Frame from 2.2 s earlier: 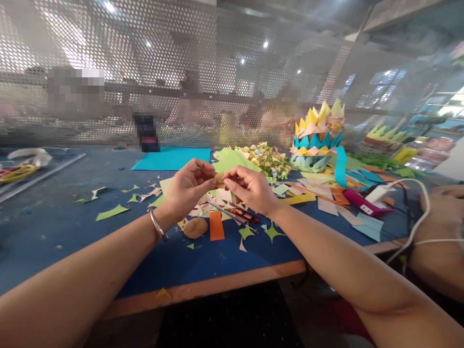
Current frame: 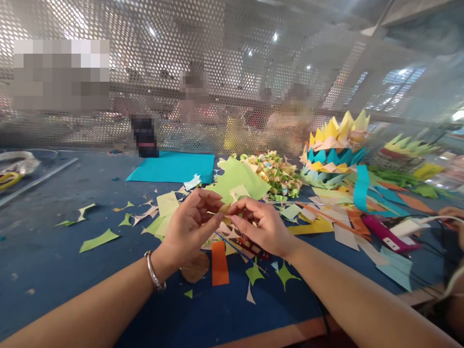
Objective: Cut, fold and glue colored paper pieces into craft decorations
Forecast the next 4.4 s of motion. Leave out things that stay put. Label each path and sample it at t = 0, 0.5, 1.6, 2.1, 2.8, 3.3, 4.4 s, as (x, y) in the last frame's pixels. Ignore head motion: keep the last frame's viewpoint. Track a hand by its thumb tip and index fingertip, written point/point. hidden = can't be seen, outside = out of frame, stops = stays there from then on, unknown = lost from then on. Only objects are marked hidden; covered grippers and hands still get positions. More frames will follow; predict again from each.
left hand: (226, 214)/(221, 204) (225, 211)/(216, 201) (228, 219)/(224, 203) (224, 217)/(220, 204) (227, 214)/(219, 203) (232, 217)/(224, 214) (222, 212)/(209, 209)
right hand: (231, 222)/(228, 218) (233, 219)/(232, 213) (234, 218)/(234, 217) (231, 218)/(233, 218) (231, 218)/(237, 219) (232, 218)/(237, 220) (245, 229)/(242, 229)

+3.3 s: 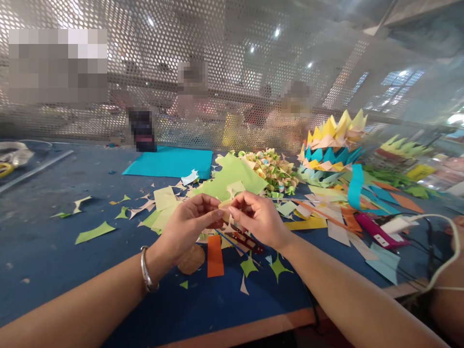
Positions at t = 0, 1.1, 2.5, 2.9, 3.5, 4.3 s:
small yellow paper piece: (225, 205) (212, 204) (213, 203) (213, 202) (211, 201) (220, 207)
left hand: (228, 211)/(220, 208) (217, 206)/(205, 202) (215, 203)/(204, 199) (214, 202)/(202, 200) (214, 202)/(202, 198) (221, 209)/(211, 200)
right hand: (228, 211)/(232, 213) (239, 221)/(236, 221) unknown

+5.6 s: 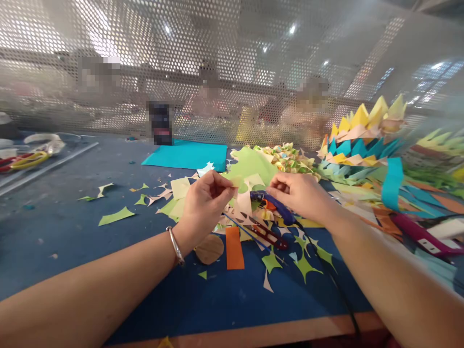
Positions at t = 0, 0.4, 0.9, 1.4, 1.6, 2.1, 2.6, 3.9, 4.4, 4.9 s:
small yellow paper piece: (235, 188) (232, 186) (226, 181) (227, 180) (228, 184) (229, 186) (230, 178) (242, 196) (243, 195) (230, 177)
blue hot glue gun: (279, 206) (281, 206) (284, 180) (285, 165) (293, 156) (296, 160) (289, 171) (281, 178) (278, 180) (285, 174)
pale pink paper scrap: (244, 202) (244, 202) (248, 182) (251, 183) (262, 178) (260, 170) (251, 182) (242, 188) (248, 204) (237, 207)
left hand: (235, 191)/(229, 190) (234, 188)/(227, 191) (228, 184)/(222, 184) (230, 182)/(222, 183) (232, 184)/(224, 185) (233, 184)/(226, 185) (234, 185)/(226, 185) (246, 198)/(237, 196) (245, 195)/(235, 193) (230, 181)/(223, 181)
right hand: (268, 192)/(274, 197) (273, 205)/(288, 211) (278, 185)/(288, 189) (283, 178)/(293, 175) (290, 169)/(303, 166) (290, 167)/(297, 166) (275, 182)/(287, 192) (266, 190)/(276, 204) (262, 192)/(264, 202) (271, 188)/(273, 205)

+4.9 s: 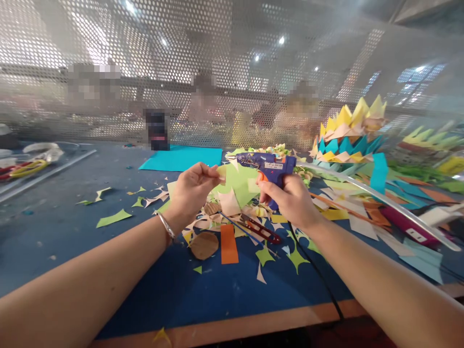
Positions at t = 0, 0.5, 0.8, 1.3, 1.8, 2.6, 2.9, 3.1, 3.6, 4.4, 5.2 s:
small yellow paper piece: (221, 174) (219, 174) (219, 178) (220, 179) (219, 178) (225, 173) (228, 175) (226, 173) (216, 171) (213, 171) (238, 190)
blue hot glue gun: (271, 168) (264, 176) (262, 179) (260, 180) (260, 179) (267, 174) (265, 176) (266, 174) (261, 180) (262, 188) hidden
left hand: (221, 178)/(214, 178) (219, 179)/(214, 179) (219, 180)/(214, 179) (218, 180)/(214, 180) (218, 179)/(214, 180) (229, 178)/(215, 173) (235, 182)/(221, 176) (230, 180)/(215, 172) (221, 177)/(206, 171) (220, 177)/(208, 171) (237, 194)/(233, 187)
right hand: (259, 182)/(262, 199) (257, 192)/(266, 201) (256, 194)/(271, 204) (256, 195)/(270, 205) (256, 195)/(271, 204) (256, 188)/(268, 204) (253, 189)/(265, 205) (254, 189)/(266, 204) (251, 190)/(261, 201) (251, 190)/(277, 201) (241, 200)/(248, 193)

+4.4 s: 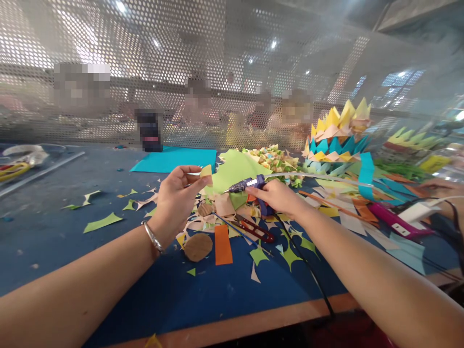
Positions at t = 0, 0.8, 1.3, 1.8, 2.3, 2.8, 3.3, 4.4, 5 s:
small yellow paper piece: (206, 172) (231, 190) (229, 195) (231, 198) stops
left hand: (213, 177)/(200, 172) (230, 195)/(225, 187) (233, 199)/(228, 194) (232, 199)/(228, 200) (231, 198)/(227, 200) (237, 202)/(231, 202) (236, 202)/(231, 208) (236, 204)/(228, 197) (231, 190)/(227, 193)
right hand: (245, 190)/(270, 201) (233, 200)/(241, 193) (237, 198)/(240, 202) (236, 201)/(238, 207) (234, 203)/(235, 207) (238, 200)/(240, 206) (238, 201)/(241, 208) (241, 197)/(244, 203) (237, 200)/(239, 202)

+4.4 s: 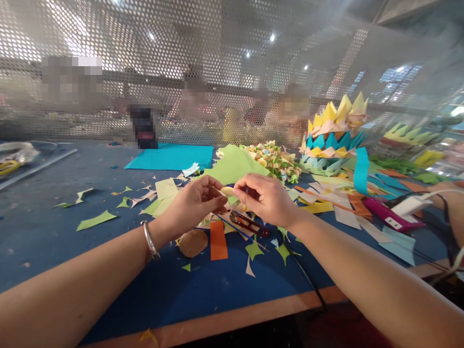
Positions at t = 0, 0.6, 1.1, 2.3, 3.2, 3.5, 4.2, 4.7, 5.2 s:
left hand: (231, 200)/(223, 193) (226, 186)/(221, 189) (230, 191)/(226, 187) (228, 192)/(223, 190) (228, 199)/(226, 193) (227, 202)/(226, 193) (229, 203)/(225, 197) (228, 202)/(226, 196) (224, 192)/(219, 192)

